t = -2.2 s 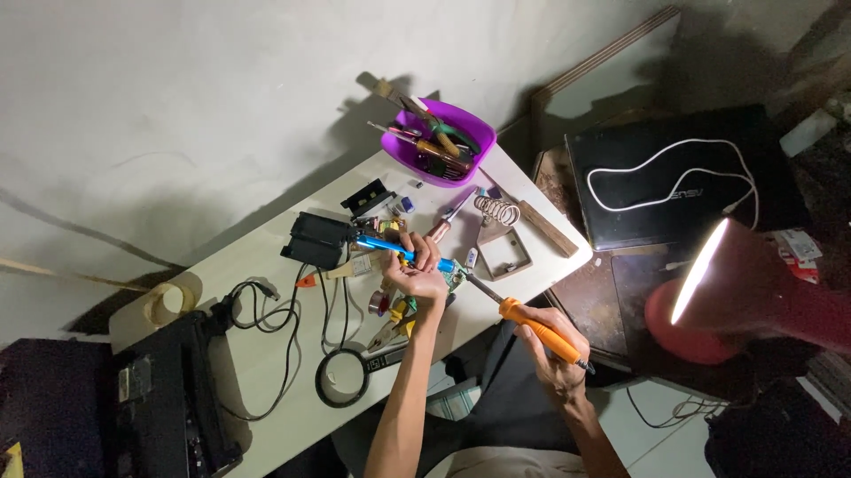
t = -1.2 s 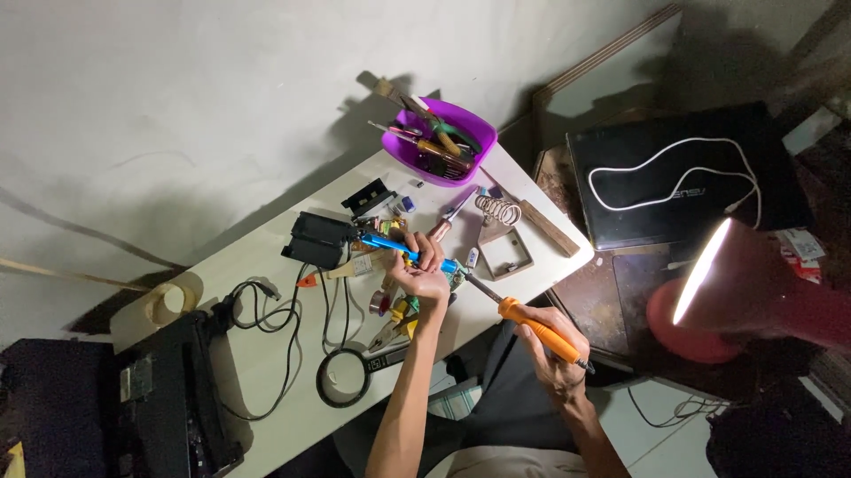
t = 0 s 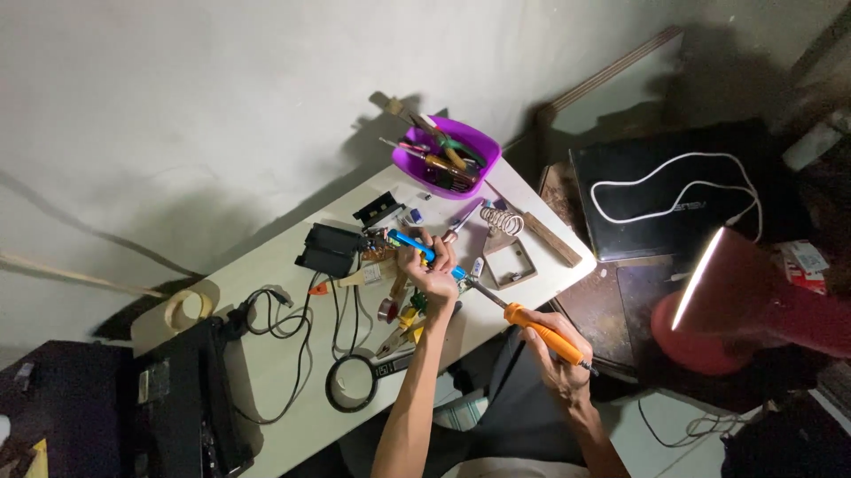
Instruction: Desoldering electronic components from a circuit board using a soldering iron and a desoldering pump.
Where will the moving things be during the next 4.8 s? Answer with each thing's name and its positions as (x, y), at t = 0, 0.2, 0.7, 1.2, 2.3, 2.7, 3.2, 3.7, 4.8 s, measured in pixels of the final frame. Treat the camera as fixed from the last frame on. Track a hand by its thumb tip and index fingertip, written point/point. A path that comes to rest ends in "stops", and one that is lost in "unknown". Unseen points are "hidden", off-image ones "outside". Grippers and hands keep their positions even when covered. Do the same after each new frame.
blue desoldering pump: (427, 252) (423, 251) (390, 248) (396, 268) (408, 249) (405, 249) (408, 247) (411, 244) (403, 243)
left hand: (419, 246)/(432, 248) (406, 241)/(426, 242) (387, 242)/(383, 212) (356, 245)/(395, 281) (404, 236)/(389, 222) (398, 243)/(386, 217) (411, 246)/(404, 224) (409, 240)/(409, 218) (397, 239)/(405, 223)

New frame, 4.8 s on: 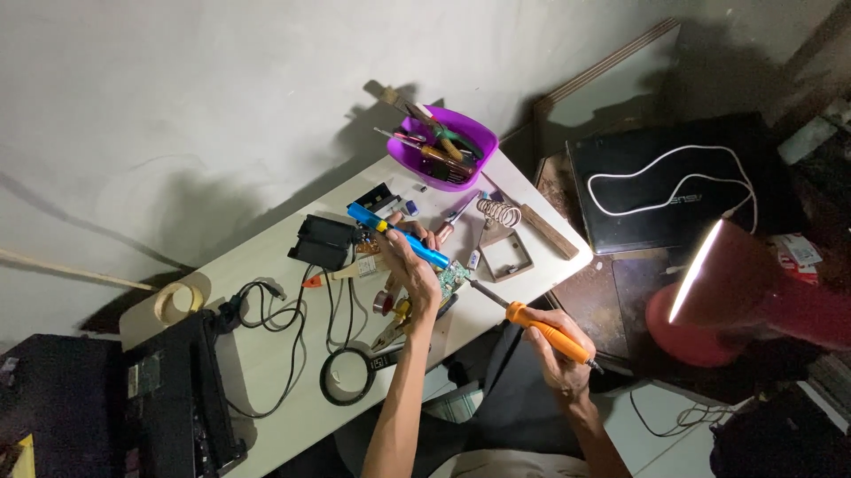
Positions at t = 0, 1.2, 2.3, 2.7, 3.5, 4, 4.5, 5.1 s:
blue desoldering pump: (400, 236) (387, 240) (387, 251) (400, 257) (407, 249) stops
left hand: (394, 233)/(402, 216) (370, 230)/(381, 221) (403, 275)/(381, 250) (396, 255)/(397, 241) (406, 248)/(406, 232) stops

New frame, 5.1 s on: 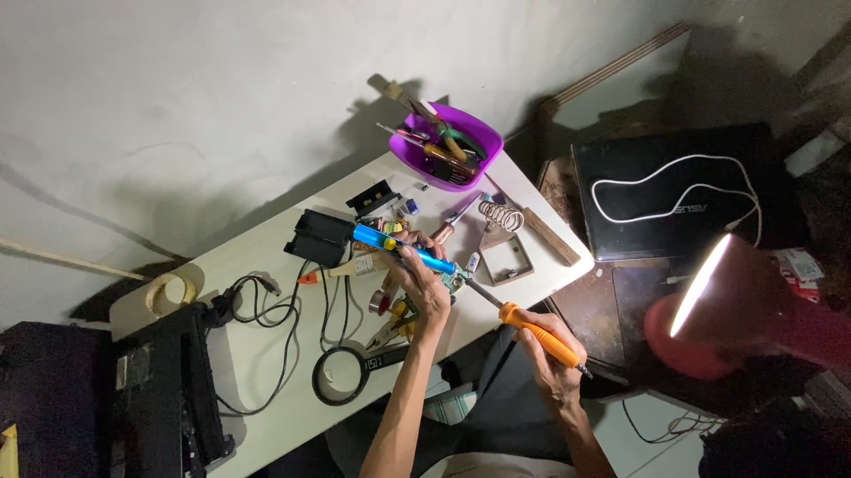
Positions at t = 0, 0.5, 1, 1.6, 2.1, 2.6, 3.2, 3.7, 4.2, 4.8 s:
left hand: (407, 251)/(408, 237) (406, 248)/(405, 237) (407, 248)/(411, 237) (415, 258)/(380, 242) (424, 257)/(413, 254) (409, 247)/(410, 239) (417, 269)/(396, 250) (420, 269)/(401, 249) (402, 249)/(402, 235) (406, 247)/(407, 234)

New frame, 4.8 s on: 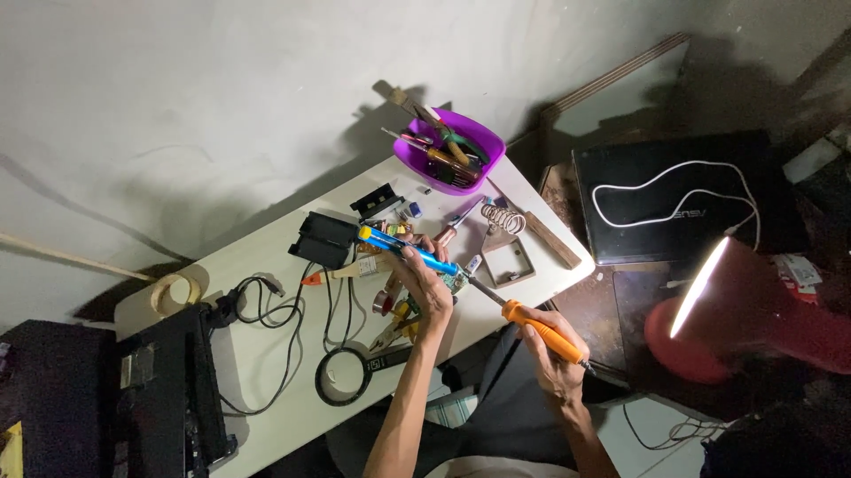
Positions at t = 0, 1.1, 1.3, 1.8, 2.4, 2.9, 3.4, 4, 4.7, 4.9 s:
blue desoldering pump: (410, 252) (407, 252) (407, 252) (407, 252) (411, 252) (393, 256) (389, 280) (397, 276) (408, 248) (410, 242)
left hand: (409, 248)/(410, 236) (408, 254)/(410, 238) (408, 251)/(413, 240) (408, 253)/(409, 237) (414, 249)/(415, 238) (378, 256)/(403, 256) (332, 263)/(391, 303) (350, 243)/(388, 295) (403, 238)/(412, 249) (412, 227)/(403, 220)

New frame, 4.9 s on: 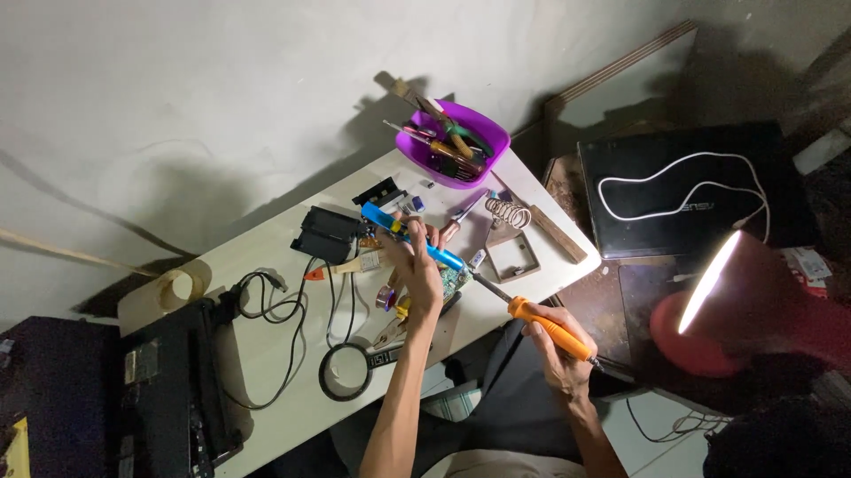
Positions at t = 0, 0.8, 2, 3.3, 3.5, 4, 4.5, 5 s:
blue desoldering pump: (414, 238) (413, 240) (413, 241) (412, 240) (408, 241) (398, 250) (360, 270) (342, 282)
left hand: (416, 223)/(407, 216) (417, 234)/(394, 213) (427, 236)/(416, 240) (429, 235)/(418, 238) (407, 238)/(396, 219) (389, 251)/(389, 227) (369, 259)/(355, 242) (359, 294)/(334, 271)

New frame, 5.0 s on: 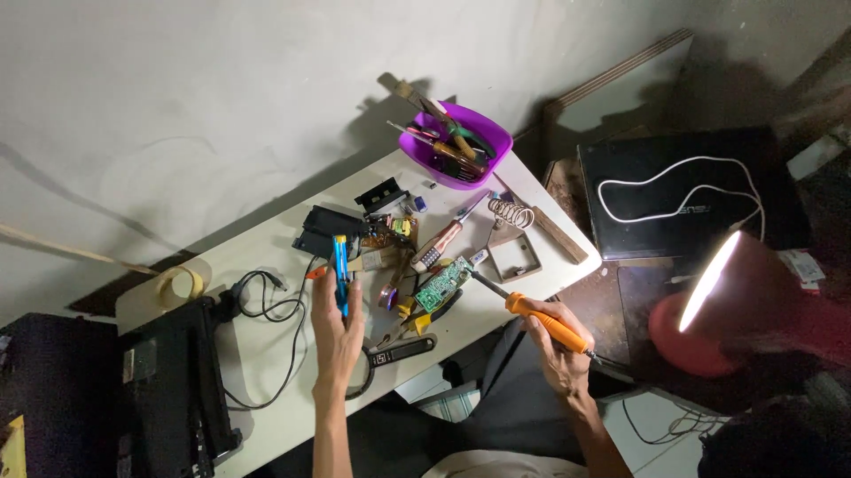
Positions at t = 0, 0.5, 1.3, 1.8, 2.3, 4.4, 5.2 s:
orange-handled soldering iron: (532, 315) (531, 315) (584, 273) (537, 221) (549, 242) stops
blue desoldering pump: (342, 278) (311, 317) stops
green circuit board with yellow components: (441, 285) (441, 285) (441, 285) (445, 281) (434, 296) (471, 442) (471, 422)
left hand: (358, 289)/(333, 266) (330, 315)/(318, 282) (463, 287)/(437, 261) (462, 284)/(445, 268) (460, 290)/(432, 275) (450, 403)/(487, 397) (449, 392)/(479, 385)
right hand: (530, 320)/(527, 304) (530, 318)/(526, 303) (586, 273)/(588, 262) (533, 213)/(540, 207) (532, 268)/(546, 240) unknown

